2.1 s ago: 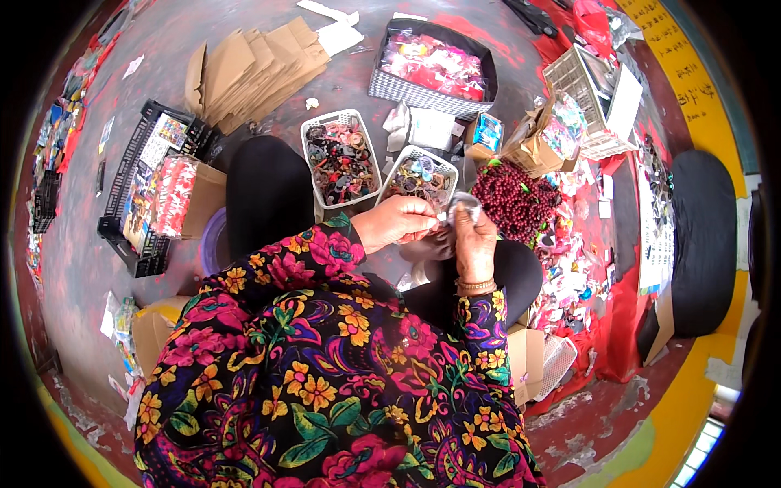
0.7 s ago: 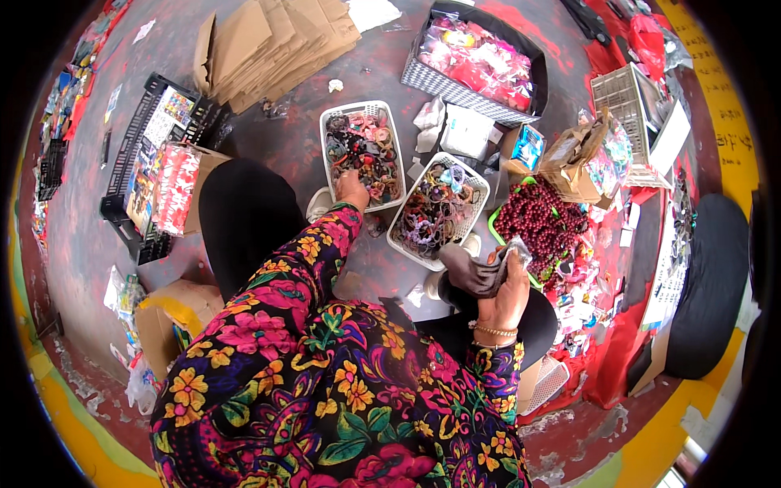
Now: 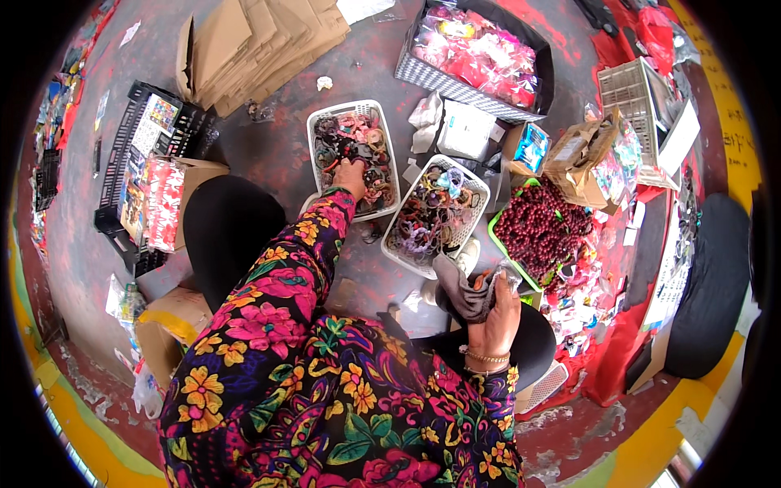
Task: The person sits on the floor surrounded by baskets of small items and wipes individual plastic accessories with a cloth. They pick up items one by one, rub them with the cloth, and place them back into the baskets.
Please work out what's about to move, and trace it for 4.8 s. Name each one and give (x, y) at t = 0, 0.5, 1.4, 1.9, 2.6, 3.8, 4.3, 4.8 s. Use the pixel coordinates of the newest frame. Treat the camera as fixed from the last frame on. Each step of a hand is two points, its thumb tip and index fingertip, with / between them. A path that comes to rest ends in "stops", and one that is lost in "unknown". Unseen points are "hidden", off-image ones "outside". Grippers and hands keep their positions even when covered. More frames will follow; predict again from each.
gray-mauve cloth: (464, 290) (462, 286) (545, 324) (488, 290) (451, 316) (480, 313) (468, 319) (476, 314)
pale blue bow hair tie: hidden (360, 142) (420, 233) (383, 274) (404, 286) (423, 294) (418, 289) (414, 279)
lavender beaded hair tie: hidden hidden (422, 285) (417, 313) hidden (439, 316) (435, 327) (439, 319)
brown hair ties with ornaments: hidden hidden (391, 302) (387, 330) (406, 320) (392, 324) (400, 338) (402, 328)
left hand: (357, 181)/(360, 169) (352, 139)/(359, 130) (413, 286)/(440, 243) (407, 307)/(415, 289) (423, 277)/(423, 291) (424, 309)/(430, 305) (443, 315)/(448, 302) (440, 304)/(445, 285)
right hand: (505, 275)/(496, 271) (509, 259)/(498, 257) (616, 351)/(608, 319) (500, 294)/(518, 259) (469, 286)/(467, 273) (462, 306)/(468, 273) (439, 301)/(441, 282) (446, 295)/(451, 284)

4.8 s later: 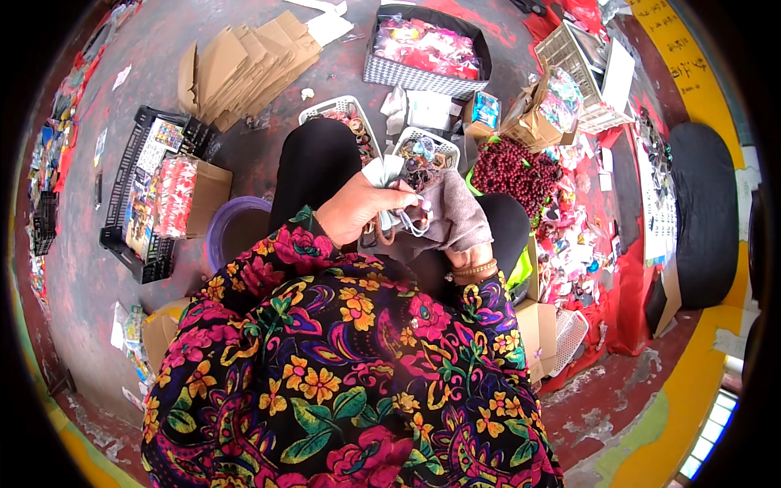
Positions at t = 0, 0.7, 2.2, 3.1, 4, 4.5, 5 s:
gray-mauve cloth: (454, 216) (456, 221) (445, 214) (453, 218) (468, 207) (427, 231) (441, 226)
pale blue bow hair tie: (384, 177) (396, 188) (385, 182) (384, 183) (380, 187) (377, 194) (367, 188)
lavender beaded hair tie: (416, 217) (429, 221) (412, 181) (425, 197) (421, 217) (409, 215) (399, 214)
brown hair ties with ornaments: (383, 232) (392, 242) (389, 226) (398, 226) (382, 235) (378, 243) (373, 231)
left hand: (413, 197)/(414, 182) (422, 207)/(420, 196) (417, 189)/(420, 182) (414, 196)/(406, 188) (407, 205)/(402, 196) (402, 215)/(405, 204) (391, 193)/(387, 193)
right hand: (420, 200)/(423, 191) (445, 187)/(435, 188) (436, 174)/(422, 170) (440, 186)/(425, 182) (469, 180)/(455, 184) (403, 223)/(397, 206) (416, 221)/(411, 206)

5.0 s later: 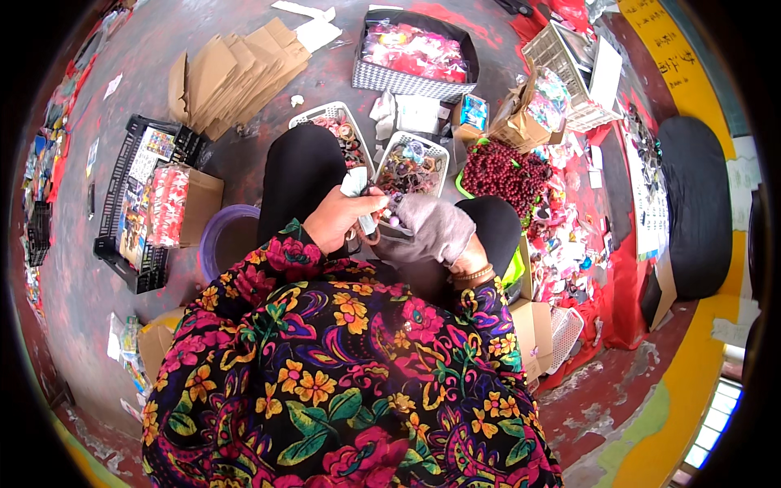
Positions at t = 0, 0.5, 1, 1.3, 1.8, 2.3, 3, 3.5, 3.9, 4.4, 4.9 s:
gray-mauve cloth: (433, 228) (462, 190) (457, 169) (458, 155) (483, 160) (448, 201) (428, 217) (432, 210) (422, 210) (435, 214) (435, 211)
pale blue bow hair tie: (358, 192) (358, 187) (365, 187) (366, 188) (367, 179) (380, 175) (392, 211) (398, 169) (405, 176) (413, 186) (403, 211)
brown hair ties with ornaments: (365, 234) (359, 227) (361, 229) (361, 229) (360, 227) (362, 225) (379, 235) (373, 221) (377, 223) (382, 225) hidden
left hand: (382, 196)/(378, 196) (371, 193)/(379, 194) (377, 198)/(385, 196) (378, 200)/(387, 197) (376, 188)/(387, 187) (380, 195)/(389, 188) (401, 213)/(402, 205) (391, 190)/(386, 181) (400, 204)/(399, 181) (396, 203)/(394, 181) (403, 210)/(403, 202)
right hand: (408, 223)/(403, 209) (455, 154)/(443, 165) (447, 151)/(448, 148) (440, 151)/(450, 136) (478, 119)/(472, 114) (424, 198)/(430, 185) (405, 192)/(399, 188) (402, 200)/(407, 204) (384, 211)/(398, 183) (408, 200)/(412, 184) (428, 188)/(422, 174)

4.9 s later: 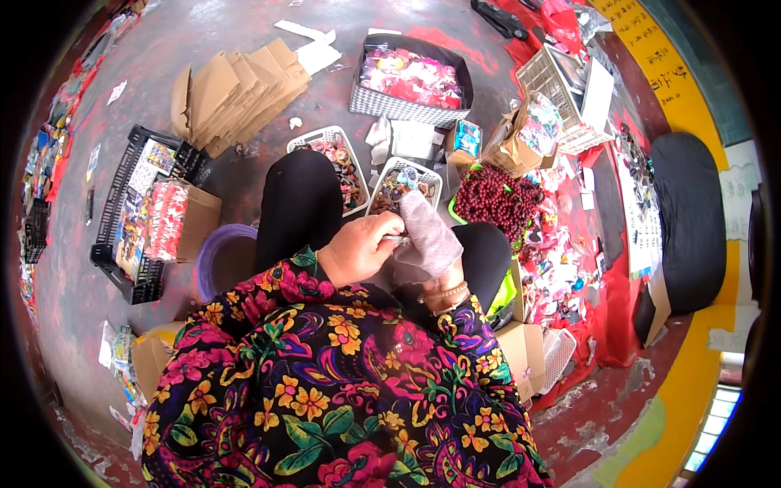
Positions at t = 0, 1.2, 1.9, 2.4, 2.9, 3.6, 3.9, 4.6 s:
gray-mauve cloth: (427, 238) (421, 241) (421, 241) (422, 235) (415, 253) (504, 202) (472, 223) (456, 226)
pale blue bow hair tie: (397, 238) (395, 256) (390, 191) (414, 205) (390, 214) (370, 195) (370, 201) (382, 209)
brown hair ties with ornaments: hidden (372, 267) (373, 243) (378, 256) (370, 261) (346, 234) (344, 239) (354, 250)
left hand: (397, 238)/(397, 230) (399, 250)/(393, 239) (385, 213)/(384, 184) (393, 219)/(392, 191) (402, 223)/(401, 235) (364, 189)/(368, 202) (360, 196)/(364, 209) (378, 211)/(382, 218)
right hand: (421, 216)/(416, 202) (427, 216)/(412, 210) (432, 208)/(411, 208) (437, 221)/(434, 210) (414, 239)/(411, 229) (595, 212)/(563, 179) (521, 224)/(501, 203) (431, 219)/(427, 198)

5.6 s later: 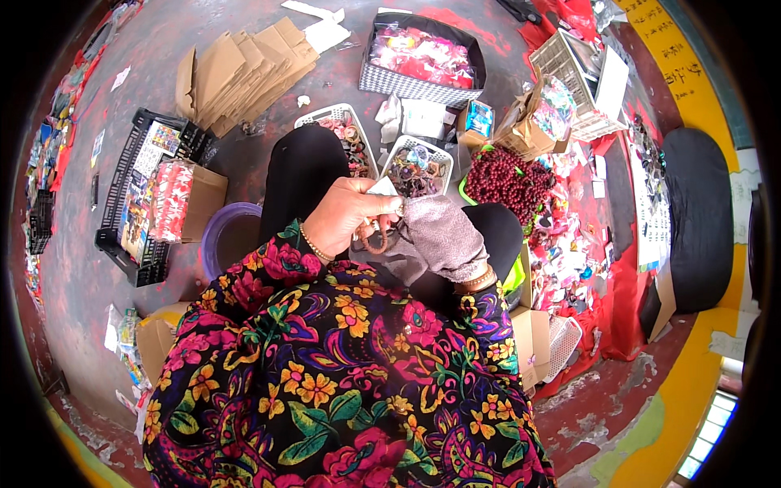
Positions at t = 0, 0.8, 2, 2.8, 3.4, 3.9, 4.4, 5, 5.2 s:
gray-mauve cloth: (442, 235) (438, 230) (449, 218) (439, 231) (451, 219) (438, 234) (449, 225) (452, 233) (466, 206)
pale blue bow hair tie: (386, 192) (388, 189) (400, 196) (406, 216) (411, 212) (409, 232) (409, 222) (404, 237) (426, 196)
brown hair ties with ornaments: (375, 238) (370, 239) (376, 238) (391, 258) (382, 244) (382, 254) (378, 251) (369, 248) (361, 219)
left hand: (396, 199)/(394, 205) (396, 203)/(393, 213) (399, 200)/(405, 204) (419, 233)/(414, 244) (407, 210)/(409, 222) (411, 227)/(409, 239) (406, 221)/(406, 234) (393, 215)/(398, 221) (371, 186)/(382, 191)
right hand: (408, 230)/(402, 213) (406, 217)/(395, 211) (417, 222)/(421, 197) (426, 208)/(416, 201) (427, 207)/(428, 193) (417, 224)/(416, 202) (414, 209)/(431, 190) (419, 248)/(423, 229) (435, 209)/(449, 191)

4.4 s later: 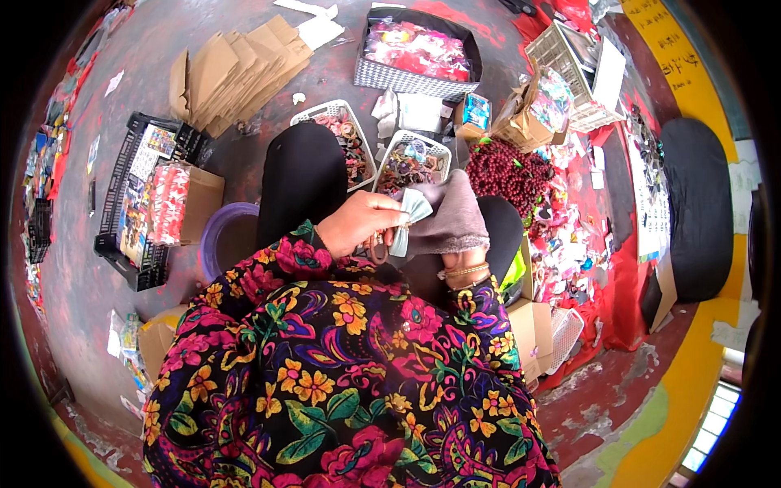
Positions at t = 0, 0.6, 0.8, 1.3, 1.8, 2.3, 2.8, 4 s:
gray-mauve cloth: (449, 220) (452, 228) (467, 200) (455, 200) (418, 223) (440, 220) (430, 220) (428, 224)
pale blue bow hair tie: (409, 217) (404, 233) (426, 191) (410, 153) stops
brown hair ties with ornaments: (378, 248) (369, 244) (360, 216) (362, 211) (365, 217) (390, 210) (385, 210) (382, 218)
left hand: (406, 217)/(406, 230) (392, 211)/(398, 216) (370, 182)/(381, 187) (352, 161)/(385, 180) (361, 174)/(386, 192) (391, 206)/(398, 205) stops
right hand: (414, 204)/(431, 184) (420, 244)/(423, 224) (435, 204)/(448, 185) (420, 208)/(427, 184) (396, 215)/(394, 208) (421, 212)/(425, 197) (404, 215)/(405, 196) (403, 225)/(406, 204)

